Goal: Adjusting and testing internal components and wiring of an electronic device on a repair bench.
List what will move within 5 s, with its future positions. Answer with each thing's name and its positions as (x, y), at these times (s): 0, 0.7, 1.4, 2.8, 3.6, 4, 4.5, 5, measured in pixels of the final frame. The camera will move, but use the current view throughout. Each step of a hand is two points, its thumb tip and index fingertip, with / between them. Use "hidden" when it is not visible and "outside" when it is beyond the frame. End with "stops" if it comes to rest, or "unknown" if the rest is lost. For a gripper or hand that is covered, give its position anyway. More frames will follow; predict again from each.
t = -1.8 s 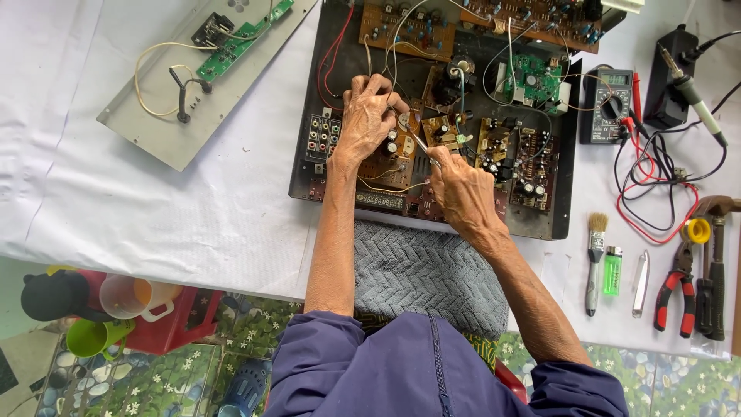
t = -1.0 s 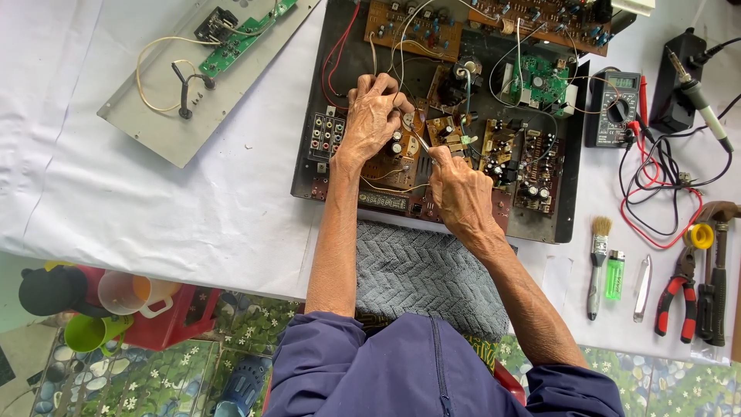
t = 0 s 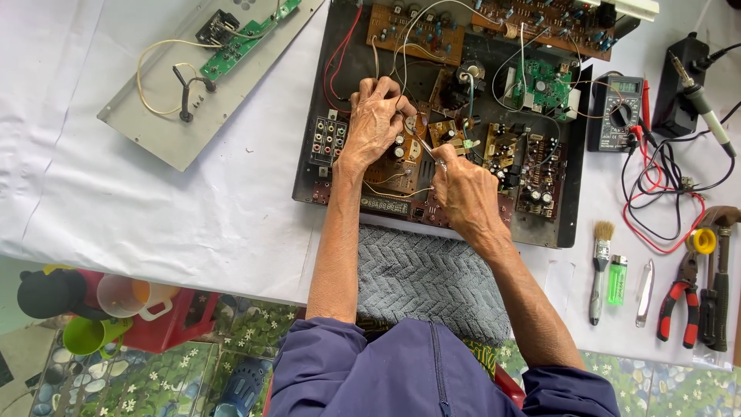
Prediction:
clear-handled tester screwdriver: (434, 156) (434, 162) (440, 149) (559, 280) stops
thin white wire: (408, 30) (408, 30) (408, 30) (408, 30) (416, 76) (426, 79) stops
right hand: (446, 169)/(437, 157) (440, 170)/(434, 158) (459, 164)/(455, 155) (446, 149)/(442, 144) (415, 123)/(418, 122) (415, 120)/(423, 120) (422, 121)/(429, 119) (424, 117)/(430, 115)

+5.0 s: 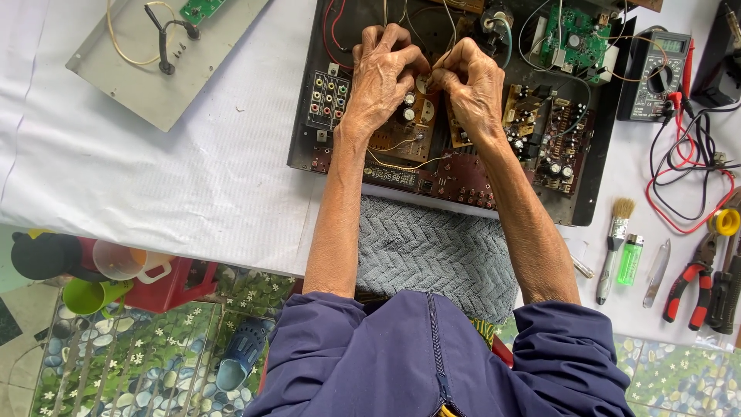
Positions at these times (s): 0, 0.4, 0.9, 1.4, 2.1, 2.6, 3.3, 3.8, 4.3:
clear-handled tester screwdriver: (579, 266) (579, 266) (579, 266) (579, 266) (565, 251) (574, 238) (464, 117) (460, 111) (457, 112)
thin white wire: (452, 22) (452, 21) (456, 23) (441, 18) (413, 15) stops
left hand: (407, 75)/(422, 73) (408, 76)/(422, 73) (408, 75)/(422, 72) (408, 77)/(421, 73) (408, 69)/(422, 69) (418, 83)/(424, 75) (421, 86)/(427, 82) (418, 83)/(426, 73) (412, 73)/(426, 73)
right hand: (439, 74)/(446, 71) (439, 75)/(446, 72) (441, 70)/(447, 69) (433, 71)/(433, 67) (583, 264)/(589, 257) (575, 251)/(586, 242) (482, 135)/(471, 115) (472, 125)/(464, 110) (469, 122)/(464, 112)

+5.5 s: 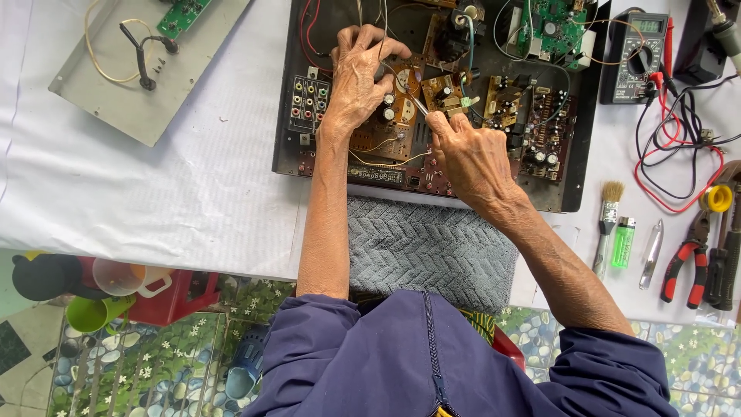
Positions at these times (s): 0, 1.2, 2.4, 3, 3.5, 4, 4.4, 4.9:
clear-handled tester screwdriver: (426, 115) (421, 119) (424, 110) (423, 120) (429, 123) (451, 94) stops
left hand: (384, 76)/(405, 56) (386, 70)/(405, 72) stops
right hand: (437, 134)/(435, 120) (433, 141)/(427, 126) (444, 132)/(439, 124) (434, 135)/(426, 124) (439, 134)/(436, 126) (468, 107)/(469, 95) (457, 101)/(458, 91) (451, 95)/(455, 90)

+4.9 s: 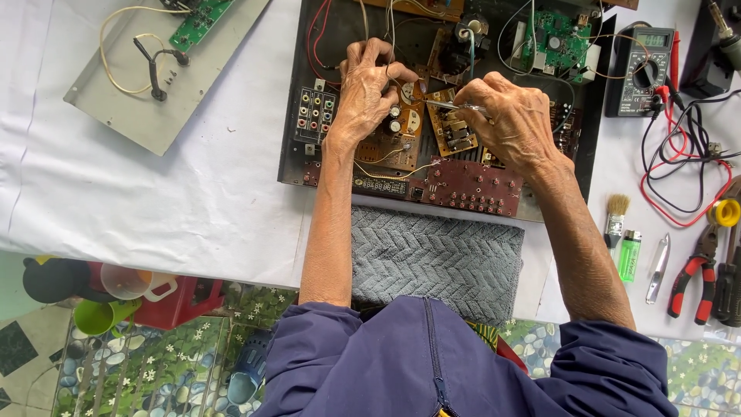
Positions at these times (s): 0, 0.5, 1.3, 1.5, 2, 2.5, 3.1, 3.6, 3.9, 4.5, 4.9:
clear-handled tester screwdriver: (457, 107) (450, 109) (438, 121) (435, 121) (431, 124) (423, 129) (423, 129) (426, 127) (424, 128) (426, 124) (428, 131)
right hand: (454, 108)/(459, 103) (453, 109)/(457, 104) (442, 128)/(442, 123) (441, 126)/(442, 123) (438, 133)/(441, 133) (427, 140)/(430, 144) (426, 146)/(426, 140) (431, 144)/(433, 137) (431, 142)/(430, 133) (440, 144)/(434, 132) (434, 140)/(431, 134)

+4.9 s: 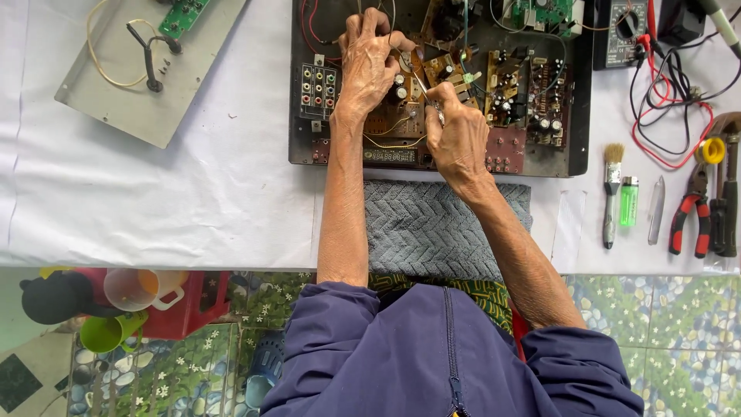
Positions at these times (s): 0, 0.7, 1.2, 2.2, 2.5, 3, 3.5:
clear-handled tester screwdriver: (430, 97) (429, 90) (430, 97) (428, 94) (421, 87) (426, 95) (488, 191)
right hand: (436, 106)/(432, 99) (446, 104)/(440, 98) (434, 102)/(433, 92) (429, 100)/(429, 89) (437, 102)/(431, 95) (429, 103)/(429, 95) (498, 202)/(497, 185)

